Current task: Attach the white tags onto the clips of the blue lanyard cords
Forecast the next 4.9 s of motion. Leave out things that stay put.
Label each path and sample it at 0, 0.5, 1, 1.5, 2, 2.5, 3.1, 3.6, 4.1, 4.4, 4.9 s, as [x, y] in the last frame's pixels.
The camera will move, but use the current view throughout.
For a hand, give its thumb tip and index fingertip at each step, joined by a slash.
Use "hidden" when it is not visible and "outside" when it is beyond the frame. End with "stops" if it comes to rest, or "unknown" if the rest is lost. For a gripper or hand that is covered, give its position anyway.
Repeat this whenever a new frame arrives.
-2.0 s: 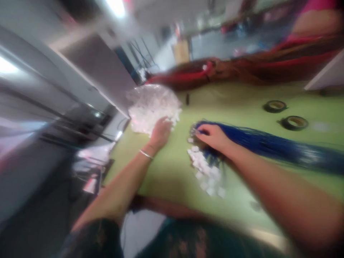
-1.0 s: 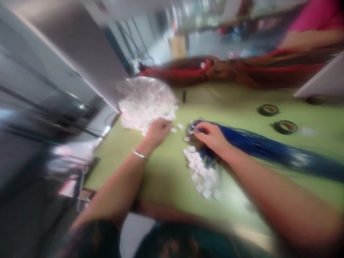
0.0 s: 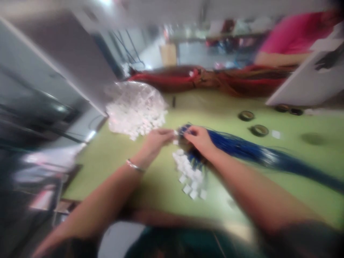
small white tag: [175, 133] [181, 135] [181, 134] [182, 137] [191, 157] hidden hidden hidden hidden hidden hidden
small white tag: hidden hidden hidden hidden [162, 136] [163, 135] [177, 136] [179, 137] [181, 138] [182, 137] hidden
small white tag: [156, 138] [156, 138] [156, 138] [156, 138] [156, 138] [156, 138] [156, 138] [156, 138] [156, 138] [156, 138] [165, 137]
left hand: [175, 133]/[175, 132] [182, 137]/[182, 134] [180, 138]/[180, 135] [182, 139]/[180, 138] [190, 157]/[192, 158] [165, 136]/[166, 137] [179, 133]/[179, 135] [180, 133]/[178, 138] [182, 135]/[181, 139] [182, 137]/[181, 140] [172, 138]/[167, 140]

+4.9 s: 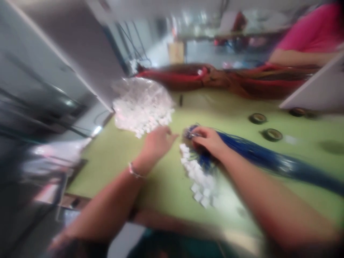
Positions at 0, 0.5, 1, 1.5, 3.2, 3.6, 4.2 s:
small white tag: [173, 136] [182, 136] [187, 137] [188, 138] [189, 139] [190, 145] hidden
left hand: [179, 138]/[174, 140] [182, 137]/[183, 133] [186, 135]/[184, 140] [187, 136]/[185, 141] [188, 135]/[186, 139] [192, 144]/[191, 148] [163, 128]/[165, 129]

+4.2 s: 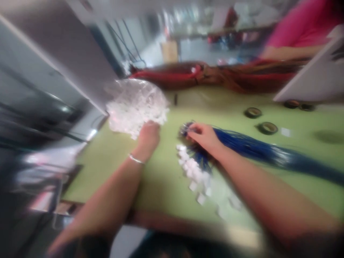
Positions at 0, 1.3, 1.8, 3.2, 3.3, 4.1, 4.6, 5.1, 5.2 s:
small white tag: hidden hidden hidden [151, 129] [154, 129] [181, 135] [183, 137] [183, 136] [187, 149]
left hand: [158, 128]/[160, 129] [182, 133]/[180, 138] [182, 135]/[181, 136] [156, 133]/[155, 133] [157, 132]/[158, 133] [182, 137]/[182, 134] [182, 139]/[182, 137] [183, 140]/[183, 139] [187, 147]/[188, 147]
right hand: [187, 133]/[187, 133] [185, 140]/[187, 141] [186, 139]/[189, 140] [184, 135]/[184, 137] [184, 135]/[183, 137] [186, 137]/[187, 140] [185, 140]/[186, 141] [187, 137]/[188, 139] [187, 132]/[187, 135]

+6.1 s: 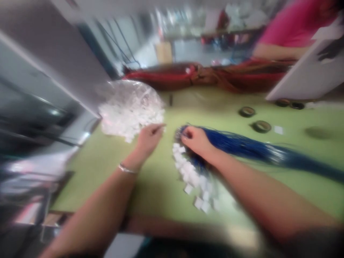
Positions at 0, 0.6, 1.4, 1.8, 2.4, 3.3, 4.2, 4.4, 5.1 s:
small white tag: [163, 129] [177, 135] [178, 137] [186, 154] hidden hidden hidden hidden hidden
small white tag: hidden hidden hidden hidden [141, 129] [176, 137] [178, 139] [178, 139] hidden
left hand: [161, 129]/[164, 125] [179, 136]/[179, 136] [179, 136]/[177, 139] [187, 151]/[187, 153] [140, 132]/[144, 128] [177, 136]/[177, 140] [180, 137]/[177, 141] [182, 137]/[179, 142] [147, 131]/[150, 128]

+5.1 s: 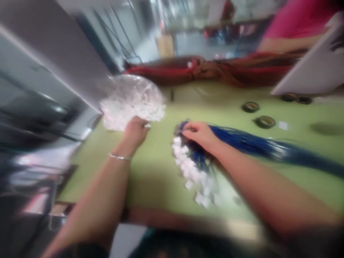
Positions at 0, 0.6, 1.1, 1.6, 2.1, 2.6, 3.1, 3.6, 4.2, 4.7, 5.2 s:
small white tag: [147, 126] [178, 132] [179, 132] [179, 134] [181, 134] [180, 134] [182, 133] [181, 134] [180, 135] hidden hidden
left hand: [148, 127]/[151, 124] [179, 134]/[181, 130] [180, 133]/[182, 129] [179, 135]/[176, 133] [181, 135]/[179, 134] [181, 134]/[180, 133] [182, 136]/[180, 134] [182, 135]/[180, 135] [181, 135]/[179, 135] [162, 134]/[162, 136] [135, 135]/[130, 138]
right hand: [183, 133]/[184, 133] [185, 135]/[185, 136] [185, 134]/[186, 138] [185, 137]/[187, 140] [185, 137]/[188, 140] [186, 134]/[188, 138] [186, 135]/[188, 138] [185, 134]/[186, 137] [185, 134]/[187, 138] [183, 129]/[182, 129] [183, 131]/[183, 133]

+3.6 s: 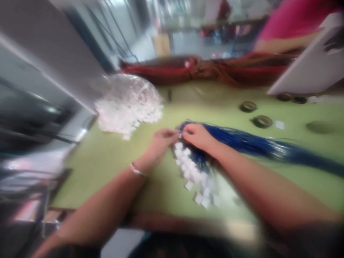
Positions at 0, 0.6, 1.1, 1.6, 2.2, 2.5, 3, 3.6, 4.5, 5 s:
small white tag: hidden hidden hidden [128, 135] [172, 133] [175, 132] [175, 133] [176, 134] hidden hidden
left hand: [180, 136]/[178, 135] [179, 136]/[178, 136] [159, 135]/[159, 137] [132, 137]/[126, 140] [176, 138]/[173, 127] [176, 135]/[177, 131] [175, 132]/[174, 134] [176, 132]/[174, 135] [155, 121]/[156, 118] [158, 121]/[160, 118]
right hand: [183, 135]/[184, 138] [183, 135]/[185, 139] [181, 130]/[180, 130] [181, 132]/[181, 134] [181, 132]/[181, 135] [182, 131]/[181, 135] [182, 135]/[180, 138] [183, 137]/[184, 140] [191, 134]/[187, 131] [190, 132]/[188, 135]

